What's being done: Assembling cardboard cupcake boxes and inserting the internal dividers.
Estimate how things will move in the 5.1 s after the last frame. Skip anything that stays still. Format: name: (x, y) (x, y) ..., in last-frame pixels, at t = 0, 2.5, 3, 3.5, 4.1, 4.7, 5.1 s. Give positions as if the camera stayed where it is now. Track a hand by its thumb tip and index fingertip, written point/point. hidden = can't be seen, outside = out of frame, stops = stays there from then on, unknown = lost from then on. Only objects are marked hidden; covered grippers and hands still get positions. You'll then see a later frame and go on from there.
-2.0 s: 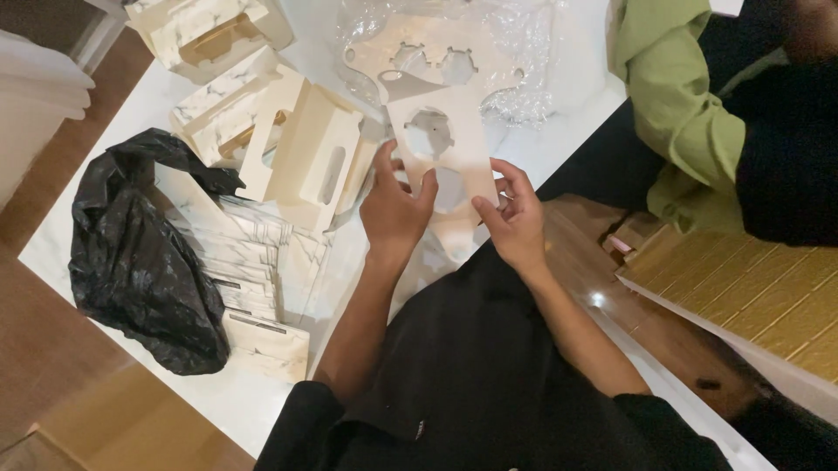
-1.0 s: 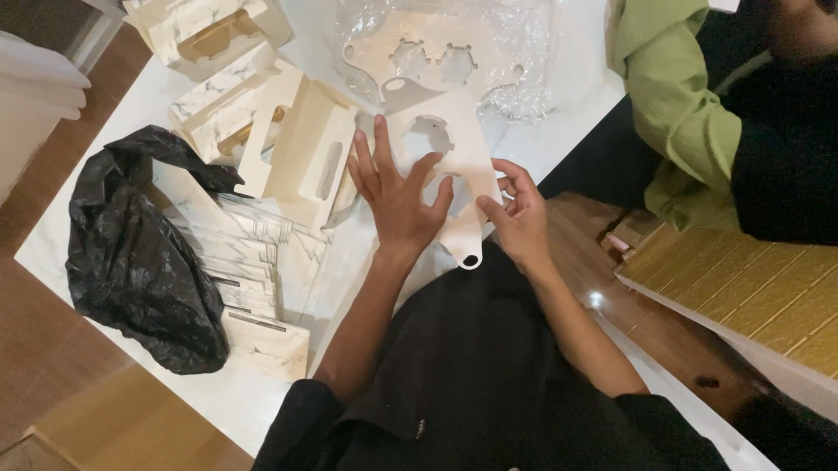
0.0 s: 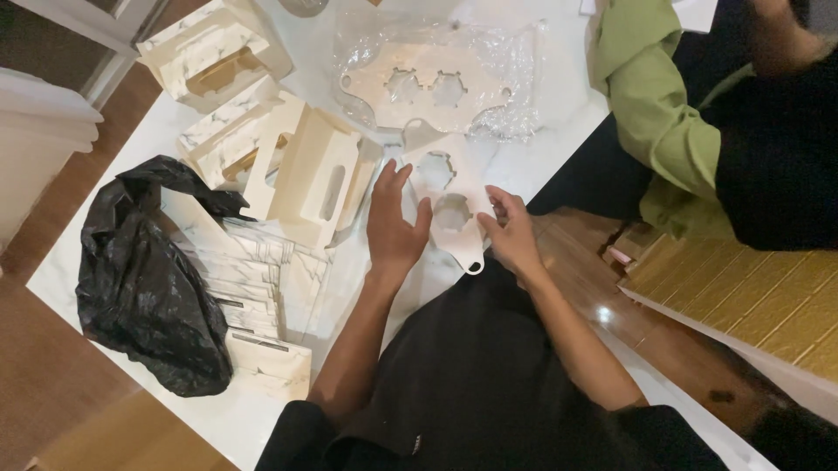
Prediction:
white two-hole cardboard cupcake divider: (445, 192) (451, 166) (451, 166) (451, 166) (444, 177) (448, 189) (450, 185)
left hand: (426, 200)/(409, 165) (422, 193)/(417, 179) (428, 194)/(425, 184) (427, 192)/(423, 184) (442, 190)/(429, 170) (438, 203)/(432, 187) (441, 199)/(435, 183)

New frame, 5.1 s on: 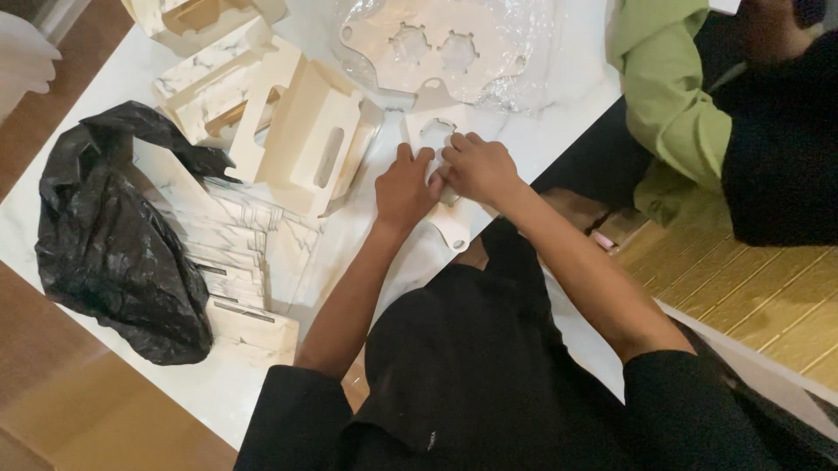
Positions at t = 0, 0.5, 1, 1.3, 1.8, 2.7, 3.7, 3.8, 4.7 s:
white two-hole cardboard cupcake divider: (443, 162) (442, 167) (437, 167) (440, 162) (438, 171) (434, 179) (441, 170) stops
left hand: (434, 176)/(428, 159) (437, 179)/(430, 162) (417, 193)/(400, 178) (415, 189)/(412, 178) (418, 193)/(413, 182) (407, 183)/(412, 179) (416, 198)/(408, 182) (416, 200)/(409, 184) (436, 217)/(428, 205)
right hand: (453, 171)/(450, 156) (455, 180)/(453, 151) (487, 203)/(486, 183) (461, 170)/(472, 156) (460, 171)/(461, 166) (460, 184)/(461, 174) (479, 186)/(475, 173) (481, 190)/(479, 176) (476, 209)/(476, 189)

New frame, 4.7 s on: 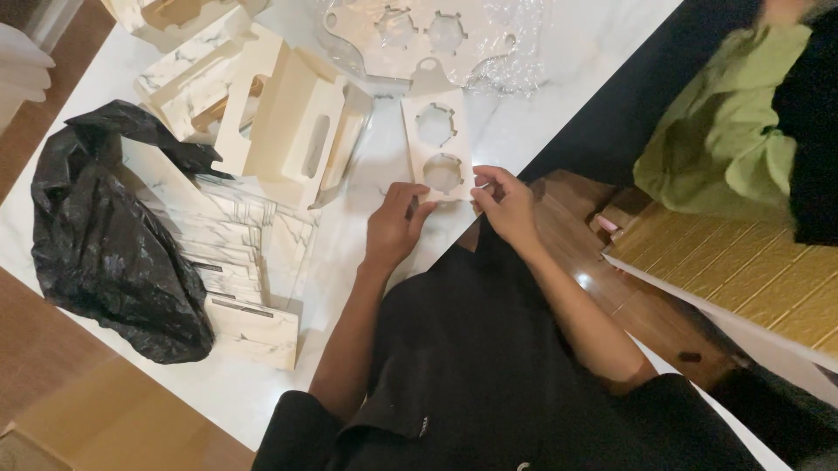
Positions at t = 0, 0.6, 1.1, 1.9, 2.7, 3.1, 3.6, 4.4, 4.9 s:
white two-hole cardboard cupcake divider: (439, 148) (444, 143) (447, 146) (451, 158) (540, 90) (555, 79) (501, 136) (454, 166) (470, 165)
marble-print cardboard cupcake box with handle flaps: (289, 123) (289, 123) (289, 123) (289, 123) (343, 135) (394, 184) (372, 199) stops
left hand: (435, 203)/(426, 190) (407, 186)/(388, 167) (432, 205)/(404, 187) (418, 204)/(389, 179) (357, 200)/(358, 160) (373, 211)/(371, 201) (375, 224)/(352, 165) (388, 213)/(354, 155) (364, 241)/(367, 188)
right hand: (476, 193)/(475, 172) (504, 133)/(506, 117) (486, 115)/(492, 71) (492, 133)/(504, 110) (605, 90)/(615, 95) (659, 74)/(713, 58) (606, 115)/(629, 98) (530, 157)/(537, 144) (555, 136)/(560, 128)

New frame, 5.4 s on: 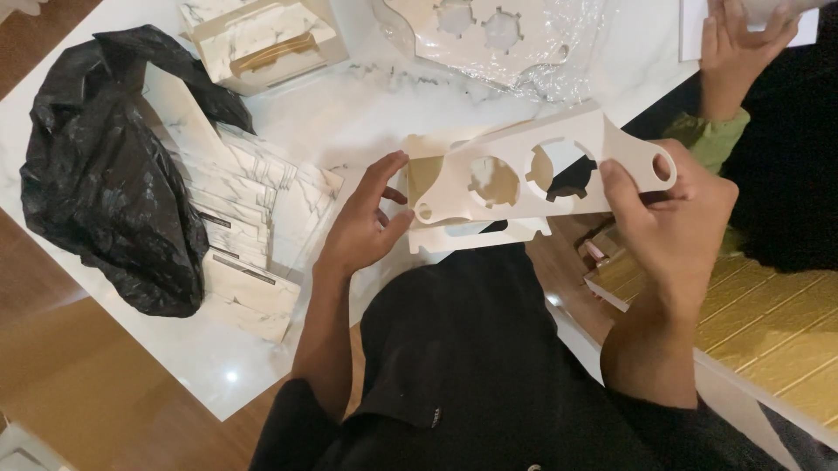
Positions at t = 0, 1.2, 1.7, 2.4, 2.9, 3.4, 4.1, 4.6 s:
white two-hole cardboard cupcake divider: (526, 175) (529, 184) (543, 178) (531, 169) (481, 177) (483, 177) (487, 176) (489, 175)
marble-print cardboard cupcake box with handle flaps: (471, 192) (485, 181) (485, 184) (487, 180) (483, 179) (482, 181) (487, 181) (488, 180)
left hand: (410, 218)/(404, 158) (418, 158)/(411, 165) (419, 159)/(411, 166) (426, 161)/(418, 167) (426, 161)/(419, 171) (447, 186)/(416, 202) (440, 210)/(438, 218) (442, 203)/(440, 212)
right hand: (615, 164)/(623, 160) (609, 187)/(617, 174) (639, 181)/(647, 169) (616, 164)/(621, 152) (539, 177)/(547, 139) (530, 176)/(542, 140) (546, 166)/(541, 144) (554, 168)/(553, 155)

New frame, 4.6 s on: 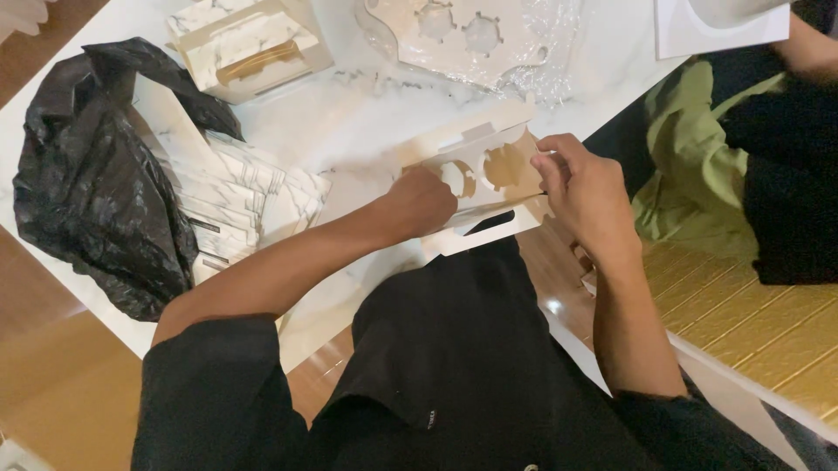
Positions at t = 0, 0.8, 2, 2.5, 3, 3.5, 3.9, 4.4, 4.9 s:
white two-hole cardboard cupcake divider: (479, 171) (473, 172) (465, 169) (471, 164) (460, 162) (454, 157) (454, 157) (436, 161) (441, 173)
marble-print cardboard cupcake box with handle flaps: (478, 175) (474, 177) (474, 177) (474, 166) (470, 161) (469, 162) (468, 163) (455, 165) (457, 174)
left hand: (434, 201)/(432, 210) (443, 190)/(445, 197) (439, 191)/(434, 200) (451, 176)/(441, 185) (406, 173)/(437, 162) (356, 192)/(367, 181) (385, 192)/(396, 185) (398, 180)/(386, 158) (388, 169)/(382, 162)
right hand: (542, 161)/(541, 149) (538, 168)/(544, 148) (472, 189)/(477, 192) (490, 180)/(518, 201) (484, 161)/(482, 185) (585, 150)/(574, 137) (555, 167)/(542, 148) (496, 158)/(466, 150) (442, 189)/(423, 188)

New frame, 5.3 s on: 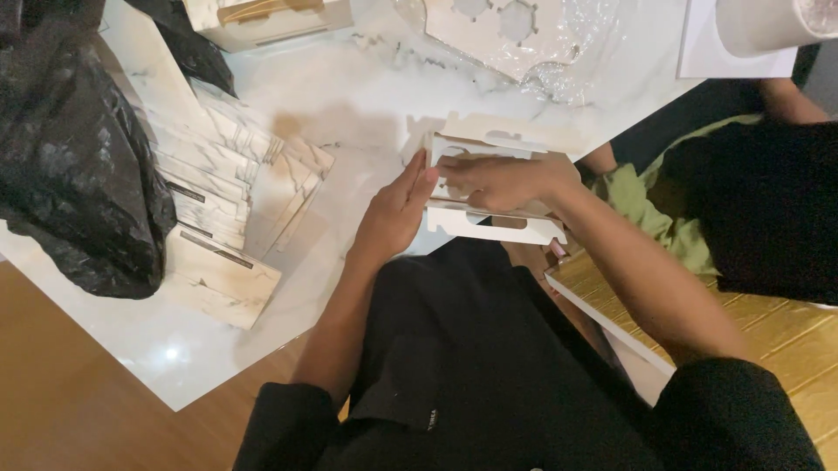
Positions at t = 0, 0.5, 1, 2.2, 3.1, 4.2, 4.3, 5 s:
white two-hole cardboard cupcake divider: (474, 177) (475, 171) (473, 172) (482, 180) (501, 180) (493, 177) (491, 177) (500, 178)
marble-print cardboard cupcake box with handle flaps: (495, 182) (495, 179) (493, 179) (498, 185) (511, 191) (497, 183) (495, 183) (509, 184)
left hand: (432, 166)/(419, 154) (434, 166)/(422, 155) (434, 165)/(418, 154) (445, 168)/(426, 156) (443, 182)/(436, 178) (443, 174)/(424, 166) (444, 173)/(423, 165) (422, 217)/(442, 117)
right hand: (478, 198)/(432, 171) (478, 201)/(436, 167) (481, 193)/(433, 170) (475, 204)/(442, 176) (592, 209)/(588, 193) (578, 189)/(563, 178) (576, 191)/(562, 180) (538, 238)/(618, 157)

